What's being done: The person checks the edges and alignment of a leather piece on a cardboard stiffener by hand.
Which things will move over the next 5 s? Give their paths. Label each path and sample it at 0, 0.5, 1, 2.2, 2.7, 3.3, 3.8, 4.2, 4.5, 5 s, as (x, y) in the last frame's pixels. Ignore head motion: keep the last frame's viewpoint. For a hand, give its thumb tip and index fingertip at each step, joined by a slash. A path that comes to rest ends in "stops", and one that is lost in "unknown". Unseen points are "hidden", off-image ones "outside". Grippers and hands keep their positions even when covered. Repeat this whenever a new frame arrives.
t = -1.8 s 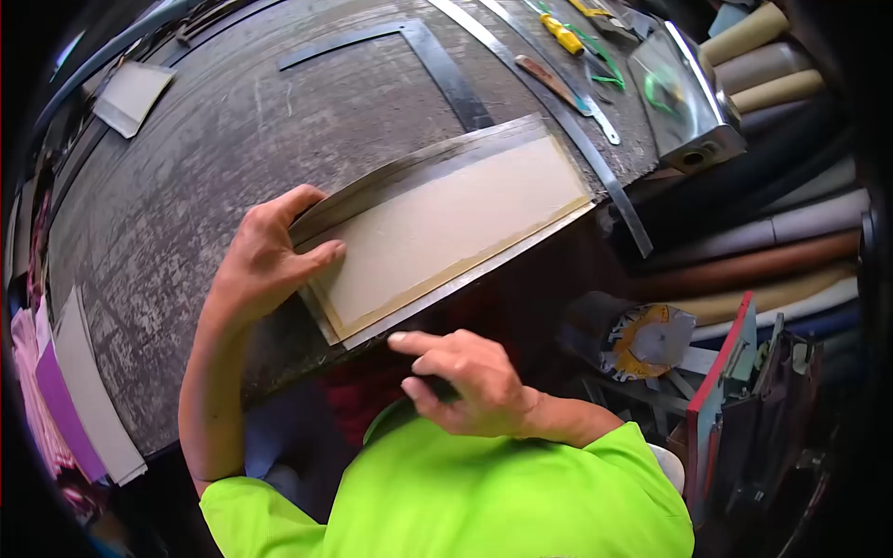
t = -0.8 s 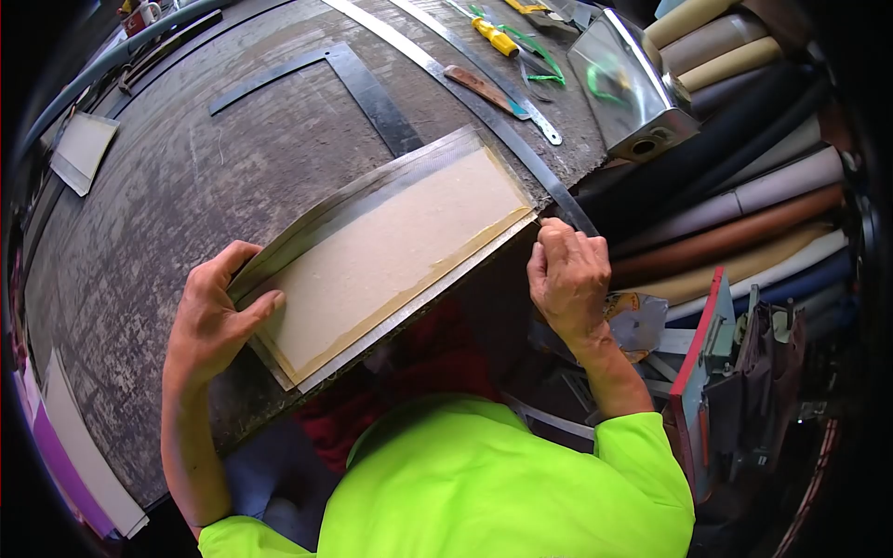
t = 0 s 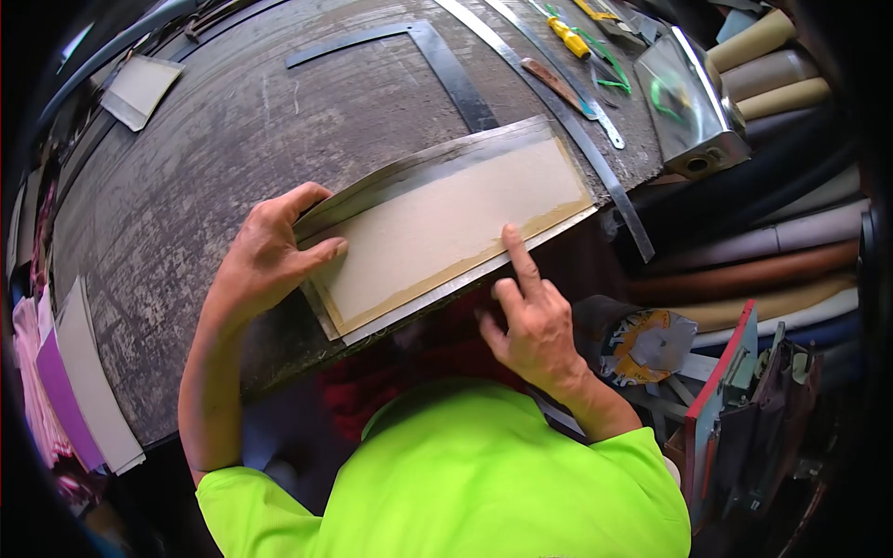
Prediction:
narrow leather piece with cardboard stiffener: (446, 226) (428, 221) (68, 123) (94, 157) stops
large leather piece with cardboard stiffener: (95, 379) (95, 379) (95, 379) (95, 379) (101, 374) (87, 365) (153, 122) (414, 181) stops
left hand: (342, 247)/(336, 215) (313, 247)/(329, 207) (68, 190)/(64, 186) (96, 441)/(90, 442) (117, 464)/(117, 466) (77, 432)/(75, 426) unknown
right hand: (492, 307)/(509, 301) (429, 399)/(437, 379) (480, 212)/(486, 203) (485, 203)/(493, 196) (517, 149)/(517, 121) (528, 130)/(531, 105) (680, 200)/(690, 199) (665, 197)/(680, 193) (659, 194)/(673, 189) (679, 204)/(691, 200)

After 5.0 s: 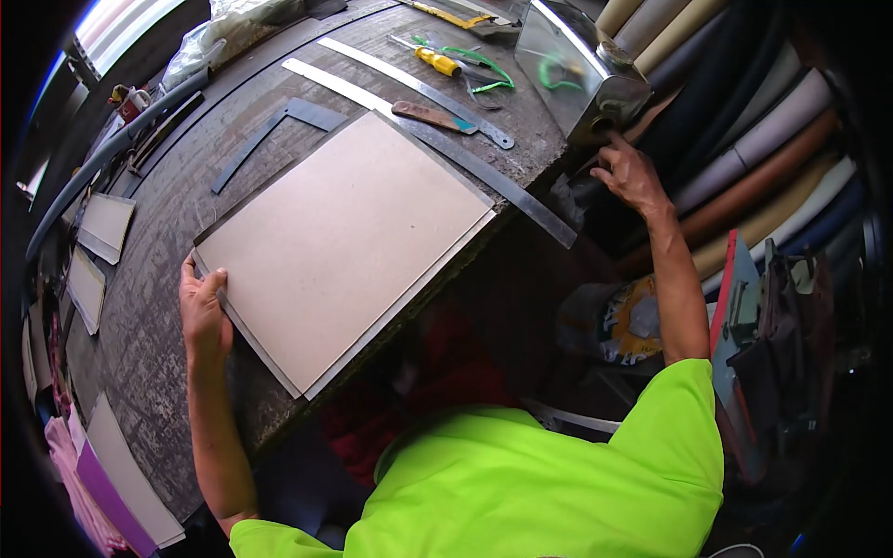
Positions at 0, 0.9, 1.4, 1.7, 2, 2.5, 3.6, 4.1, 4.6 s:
right hand: (595, 173)/(607, 164) (485, 244)/(492, 232) (435, 299)/(432, 290) (398, 337)/(391, 333) (353, 373)/(354, 377) (329, 412)/(326, 416) (490, 246)/(491, 236) (458, 296)/(457, 289) (435, 338)/(437, 337)

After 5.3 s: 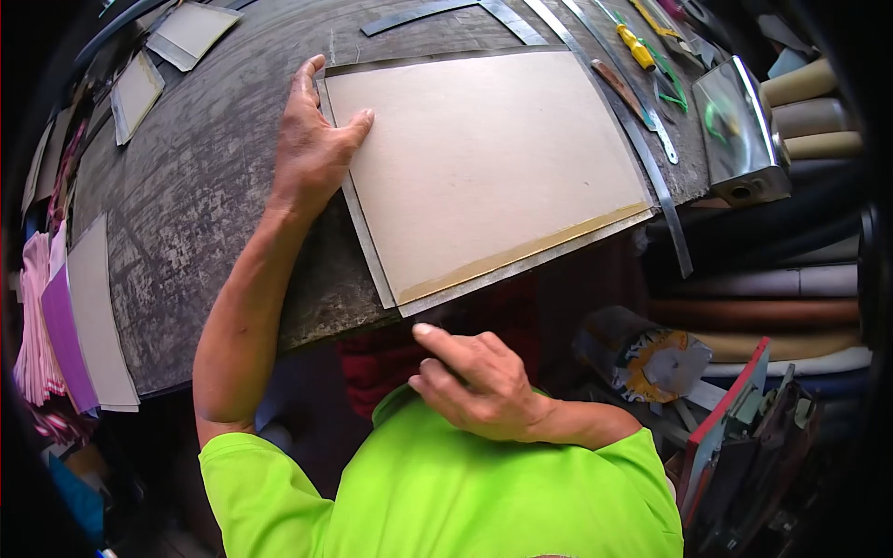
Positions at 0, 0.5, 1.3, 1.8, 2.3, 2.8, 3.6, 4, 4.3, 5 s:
large leather piece with cardboard stiffener: (483, 170) (490, 161) (506, 144) (549, 95) (521, 131) stops
left hand: (373, 108)/(325, 58) (345, 49)/(343, 49) (505, 24)/(497, 24) outside (434, 65)/(428, 44) stops
right hand: (431, 365)/(436, 360) (536, 354)/(545, 348) (711, 222)/(722, 218) (723, 226)/(735, 230) (684, 268)/(694, 256) (636, 240)/(647, 236) (498, 313)/(502, 311) (623, 251)/(638, 240) (626, 258)/(643, 249) (531, 297)/(533, 297)

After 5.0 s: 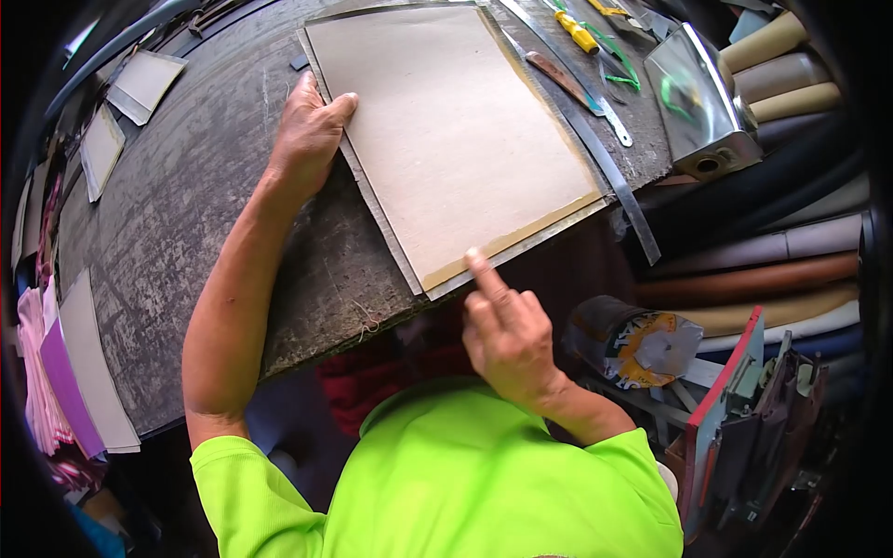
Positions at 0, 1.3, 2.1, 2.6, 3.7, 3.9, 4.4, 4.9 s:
large leather piece with cardboard stiffener: (446, 141) (402, 158) (387, 208) (419, 125) (436, 175) (434, 178) (426, 181) (433, 181)
left hand: (357, 92)/(350, 76) (253, 161)/(259, 131) (267, 142)/(279, 127) (219, 146)/(225, 117) (327, 198)/(314, 161) (330, 194)/(303, 157) (309, 178)/(260, 133) (305, 180)/(251, 131)
right hand: (478, 308)/(480, 309) (661, 270)/(671, 262) (677, 203)/(693, 200) (690, 200)/(704, 200) (536, 274)/(547, 266) (492, 304)/(497, 297) (498, 287)/(513, 276) (532, 302)/(551, 287)

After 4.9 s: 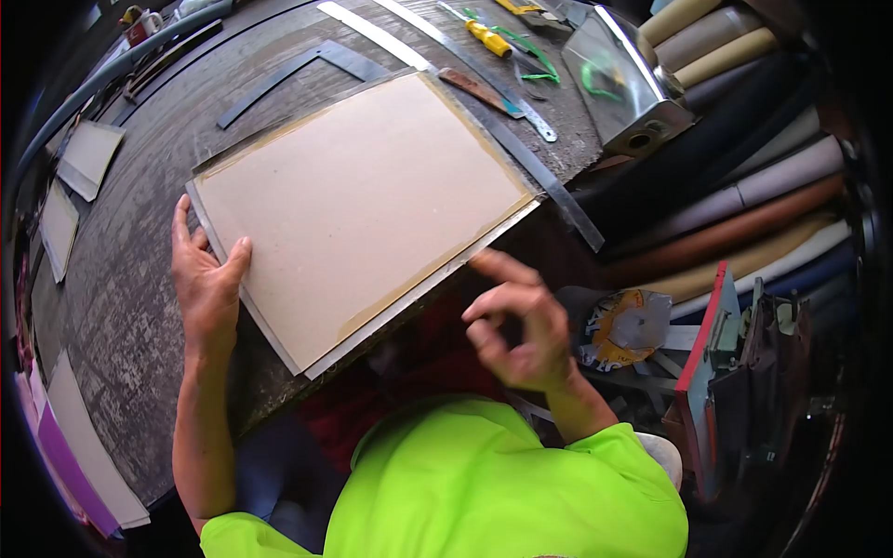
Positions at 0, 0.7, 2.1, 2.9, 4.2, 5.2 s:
large leather piece with cardboard stiffener: (363, 216) (367, 213) (336, 226) (336, 228) (373, 208) (389, 179)
left hand: (244, 239)/(189, 198) (243, 239)/(183, 191) (244, 240)/(185, 192) (243, 245)/(182, 193) (354, 123)/(316, 101) (299, 164)/(276, 139)
right hand: (473, 315)/(486, 299) (614, 175)/(630, 172) (352, 380)/(356, 387) (376, 373)/(375, 371) (533, 304)/(553, 293) (627, 183)/(638, 173)

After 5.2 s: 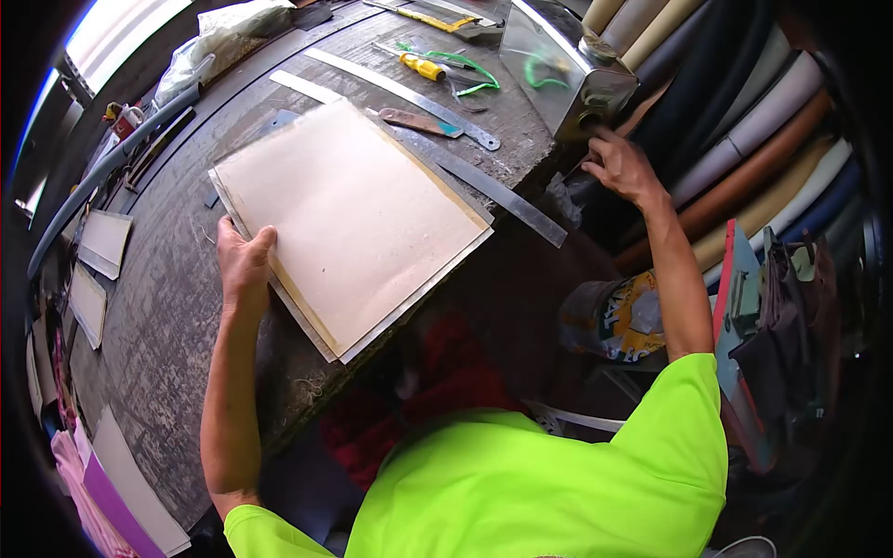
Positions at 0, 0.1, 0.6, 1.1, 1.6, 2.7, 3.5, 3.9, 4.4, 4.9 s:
large leather piece with cardboard stiffener: (349, 223) (342, 215) (334, 229) (329, 232) (322, 235) (326, 233) (317, 236) (318, 236) (326, 228) (319, 225)
left hand: (269, 228)/(250, 210) (265, 227)/(244, 207) (260, 242)/(237, 225) (258, 240)/(238, 227) (259, 239)/(238, 228) (257, 237)/(238, 223) stops
right hand: (586, 168)/(595, 154) (585, 169)/(594, 157) (485, 263)/(494, 242) (453, 285)/(452, 271) (367, 382)/(364, 379) (471, 257)/(472, 246) (367, 371)/(368, 369) (405, 360)/(411, 357) (473, 261)/(487, 255) (505, 273)/(508, 270)

